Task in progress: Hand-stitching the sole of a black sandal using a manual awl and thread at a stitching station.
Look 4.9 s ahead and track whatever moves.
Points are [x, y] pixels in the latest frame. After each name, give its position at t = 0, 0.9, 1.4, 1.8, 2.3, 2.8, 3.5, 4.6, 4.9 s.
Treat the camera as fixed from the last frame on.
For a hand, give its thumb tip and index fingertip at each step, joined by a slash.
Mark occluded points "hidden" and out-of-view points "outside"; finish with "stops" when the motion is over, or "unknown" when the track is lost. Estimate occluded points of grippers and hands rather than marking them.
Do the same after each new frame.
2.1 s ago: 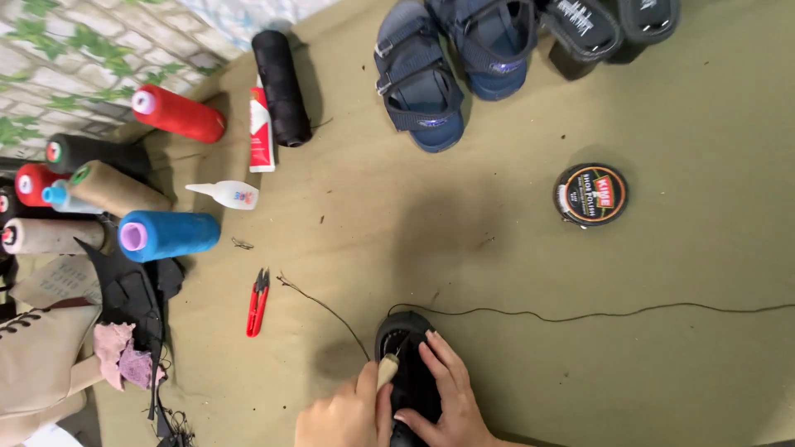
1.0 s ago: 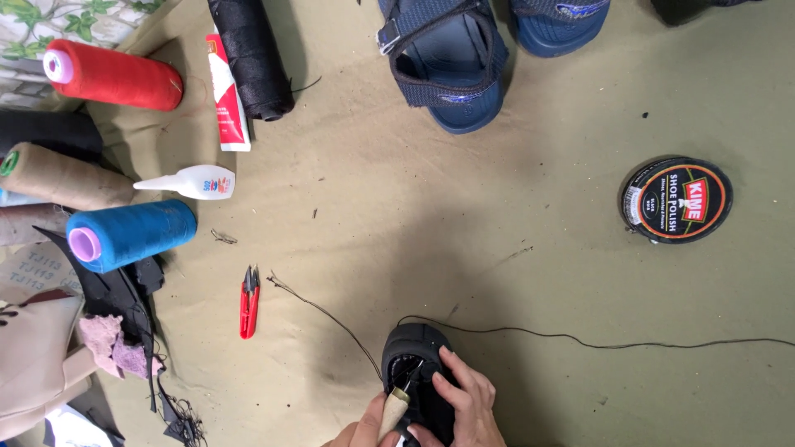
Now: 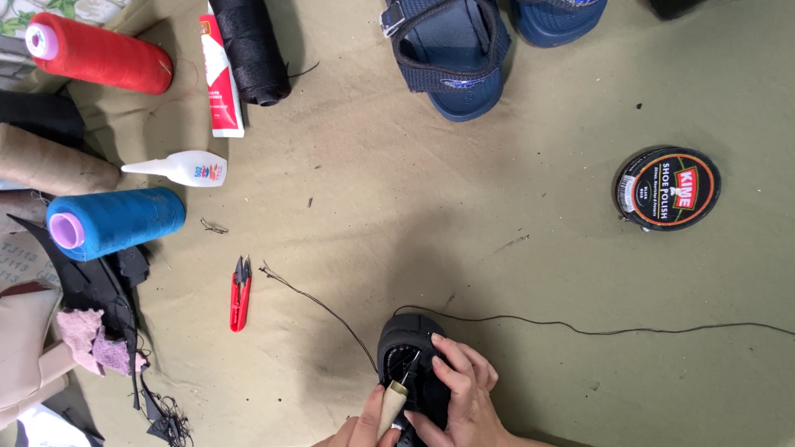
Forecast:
black sandal: [414, 375] [413, 375] [413, 369] [415, 369] [421, 373] [399, 413] outside stops
wooden-handled awl: [393, 401] [395, 403] [396, 398] [397, 394] [399, 390] outside outside outside outside
long black thread: [586, 332] [586, 332] [586, 332] [586, 332] [586, 332] [610, 375] outside outside outside
right hand: [408, 410]/[434, 364] [408, 406]/[436, 353] [415, 400]/[438, 353] [414, 403]/[438, 354] [437, 409]/[449, 358] [443, 419]/[443, 406] outside outside outside

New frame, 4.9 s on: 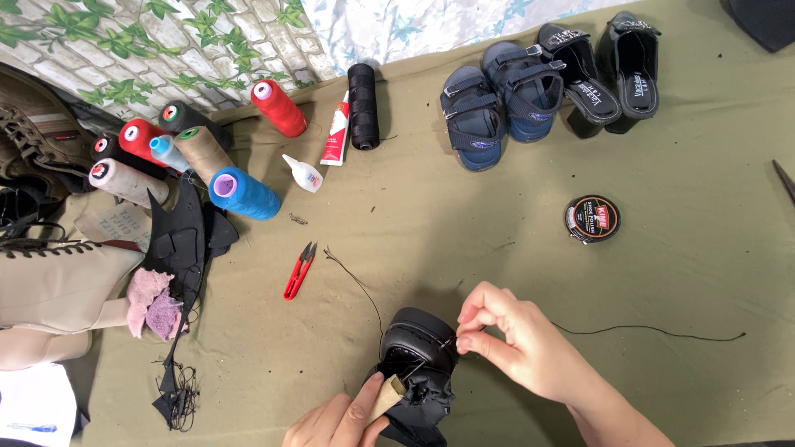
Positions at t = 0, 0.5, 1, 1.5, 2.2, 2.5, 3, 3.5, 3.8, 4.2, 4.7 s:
black sandal: [416, 376] [416, 374] [415, 374] [411, 368] [411, 352] [418, 301] [410, 291] [413, 290] [405, 285] stops
wooden-handled awl: [388, 394] [389, 391] [387, 389] [385, 381] [381, 382] [389, 337] [383, 316] [384, 311] [383, 306] [380, 304] [378, 312]
long black thread: [584, 332] [583, 333] [581, 332] [579, 332] [579, 332] [585, 334] [578, 334] [578, 332] [579, 332] [577, 314] [577, 314]
left hand: [384, 413]/[376, 373] [384, 413]/[375, 371] [382, 410]/[373, 369] [380, 402]/[370, 364] [378, 402]/[365, 367] [384, 365]/[373, 329] [378, 342]/[367, 307] [379, 336]/[370, 300] [379, 333]/[366, 298] [380, 331]/[364, 295] [376, 331]/[357, 306]
right hand: [461, 335]/[469, 330] [460, 337]/[470, 331] [456, 352]/[464, 347] [449, 344]/[454, 346] [460, 329]/[446, 326] [468, 292]/[445, 288] [445, 314]/[440, 267] [462, 271]/[441, 261] [451, 280]/[428, 250] [411, 284]/[419, 242] [410, 294]/[419, 250]

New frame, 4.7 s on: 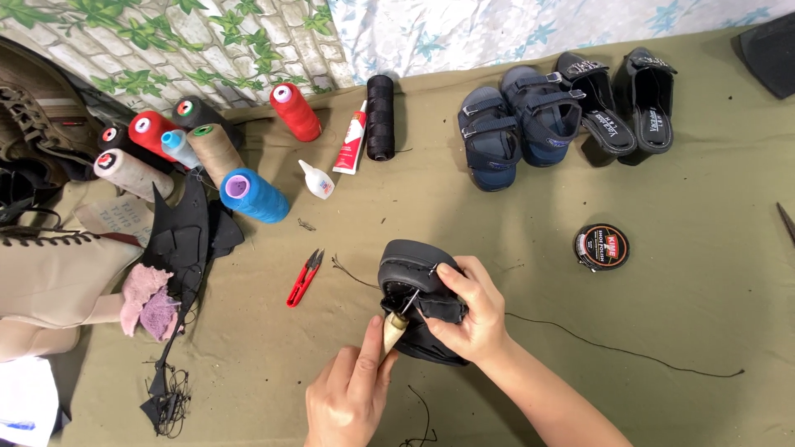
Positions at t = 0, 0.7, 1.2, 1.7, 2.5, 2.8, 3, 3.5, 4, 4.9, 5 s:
black sandal: [422, 300] [421, 303] [418, 303] [417, 304] [419, 314] [418, 314] [417, 318] [440, 301] [449, 311] [474, 354] [475, 357]
wooden-handled awl: [394, 329] [385, 345] [384, 347] [379, 359] [373, 375] [376, 377] [371, 385] [371, 375] [384, 376] stops
left hand: [390, 348]/[374, 322] [379, 372]/[389, 332] [382, 368]/[367, 335] [380, 384]/[371, 344] [368, 401]/[376, 363] [376, 398]/[359, 368] [370, 409]/[365, 373] [372, 397]/[357, 369] [379, 394]/[369, 361] [374, 394]/[378, 355] [376, 396]/[382, 358]
right hand: [428, 313]/[442, 269] [429, 322]/[442, 280] [426, 322]/[438, 276] [427, 320]/[439, 282] [428, 331]/[441, 295] [427, 327]/[439, 295] [427, 329]/[436, 300] [448, 300]/[468, 269] [463, 310]/[482, 277] [485, 331]/[490, 287] [483, 335]/[487, 290]

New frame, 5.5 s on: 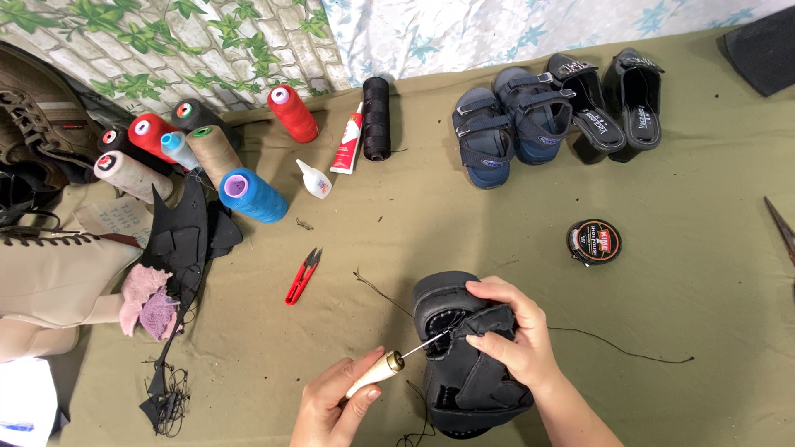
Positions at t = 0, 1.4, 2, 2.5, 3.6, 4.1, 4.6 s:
black sandal: [470, 354] [466, 343] [441, 380] [455, 386] [453, 423] [437, 376] [419, 320]
wooden-handled awl: [384, 368] hidden [350, 358] [367, 416] outside [357, 446] [404, 431]
long black thread: [584, 333] [584, 333] [584, 333] [513, 366] hidden [585, 380] [566, 337]
right hand: [471, 335]/[471, 291] [468, 341]/[499, 269] [477, 406]/[473, 322] [613, 358]/[594, 380] unknown

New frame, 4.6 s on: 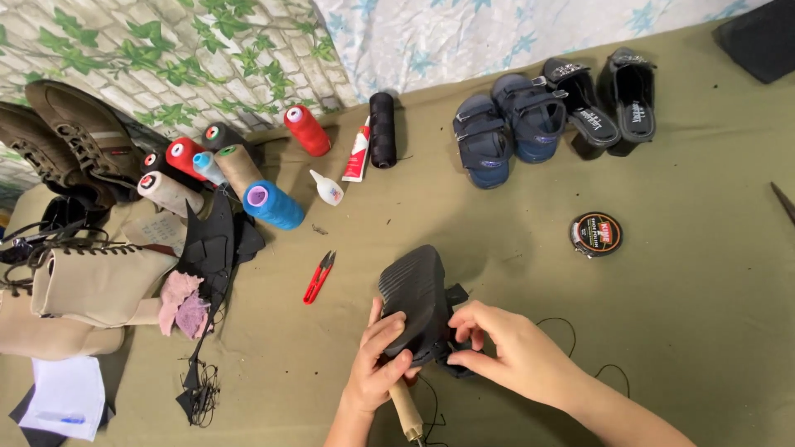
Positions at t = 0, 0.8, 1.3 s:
black sandal: [419, 308] [402, 310] [443, 303]
wooden-handled awl: [406, 411] [372, 408] [341, 376]
left hand: [411, 354]/[401, 326] [386, 369]/[380, 344] [341, 396]/[347, 367]
right hand: [454, 360]/[455, 334] [399, 368]/[385, 293] [428, 332]/[419, 304]

